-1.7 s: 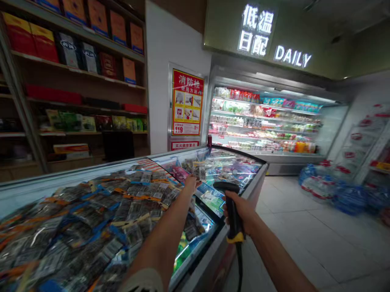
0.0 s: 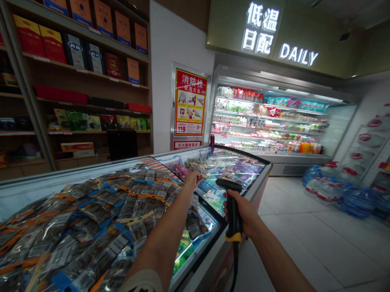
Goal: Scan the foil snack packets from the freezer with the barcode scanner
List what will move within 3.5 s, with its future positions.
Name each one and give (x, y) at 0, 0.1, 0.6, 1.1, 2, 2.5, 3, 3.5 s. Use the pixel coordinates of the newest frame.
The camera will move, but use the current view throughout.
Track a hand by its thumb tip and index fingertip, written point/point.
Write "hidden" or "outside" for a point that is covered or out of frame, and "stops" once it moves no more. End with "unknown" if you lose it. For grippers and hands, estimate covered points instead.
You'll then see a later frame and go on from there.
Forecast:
black and yellow barcode scanner: (232, 208) (232, 208) (234, 207) (233, 206) (232, 203) (228, 199) (243, 200) (259, 200)
foil snack packet: (199, 171) (200, 173) (203, 171) (204, 172) (189, 172) hidden hidden hidden
left hand: (199, 173)/(196, 173) (201, 173)/(199, 173) (202, 178)/(199, 175) (203, 179)/(200, 175) (184, 169)/(185, 169) unknown
right hand: (228, 190)/(225, 195) (228, 190)/(225, 195) (230, 189)/(226, 194) (228, 188)/(225, 195) (228, 187)/(226, 193) (224, 184)/(223, 190) (239, 187)/(239, 193) (254, 187)/(254, 191)

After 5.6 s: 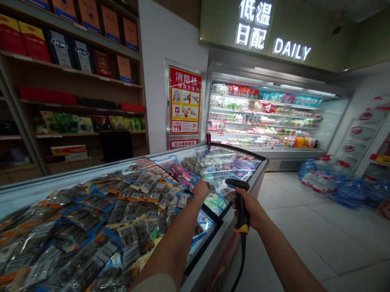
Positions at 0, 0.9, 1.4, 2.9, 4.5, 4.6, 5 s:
black and yellow barcode scanner: (241, 204) (228, 210) (228, 207) (260, 210) (241, 212) (241, 212) (234, 208)
foil snack packet: hidden hidden hidden (227, 195) (203, 171) (203, 171) (191, 169)
right hand: (235, 188)/(234, 194) (221, 190)/(219, 197) (222, 189)/(220, 196) (255, 193)/(253, 198) (235, 192)/(234, 200) (235, 192)/(234, 200) (227, 190)/(226, 196)

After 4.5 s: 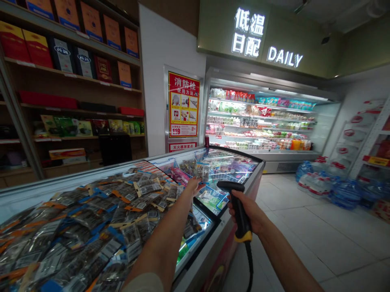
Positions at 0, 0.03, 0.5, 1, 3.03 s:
black and yellow barcode scanner: (238, 209) (238, 209) (230, 206) (220, 204) (173, 195)
foil snack packet: (202, 173) (202, 173) (190, 171) (168, 190) hidden
left hand: (203, 180)/(201, 176) (202, 179)/(201, 176) (190, 179)/(188, 175) (162, 190)/(163, 187) (174, 187)/(180, 193)
right hand: (232, 191)/(230, 198) (232, 191)/(230, 199) (225, 189)/(223, 195) (214, 188)/(213, 195) (186, 186)/(188, 187)

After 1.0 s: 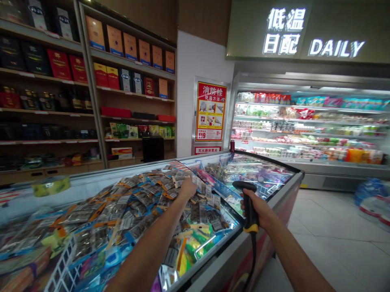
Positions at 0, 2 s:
black and yellow barcode scanner: (249, 205) (205, 189)
left hand: (194, 185)/(194, 183) (206, 183)/(211, 189)
right hand: (242, 189)/(241, 195) (214, 184)/(215, 186)

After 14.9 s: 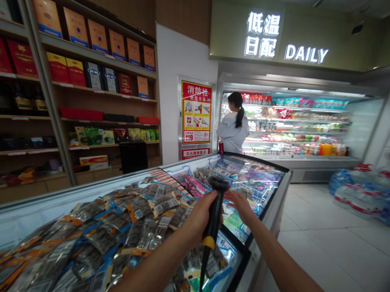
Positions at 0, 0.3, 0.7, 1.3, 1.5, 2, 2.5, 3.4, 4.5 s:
black and yellow barcode scanner: (215, 209) (239, 206) (253, 219) (272, 241) (287, 247) (273, 226) (264, 209) (268, 226) (251, 207)
foil snack packet: hidden hidden (208, 226) (214, 201) (224, 189) (240, 194) (240, 206) (230, 190) (218, 183)
left hand: (215, 190)/(222, 203) (238, 198)/(237, 186) (212, 223)/(201, 210) (216, 204)/(212, 200) (225, 190)/(223, 187) (235, 191)/(235, 189) (234, 205)/(237, 198) (229, 191)/(227, 189) (221, 190)/(219, 184)
right hand: (229, 191)/(226, 192) (236, 193)/(230, 195) (245, 203)/(246, 207) (262, 220)/(261, 226) (276, 224)/(276, 231) (264, 206)/(264, 213) (253, 203)/(258, 202) (258, 207)/(259, 212) (244, 193)/(247, 199)

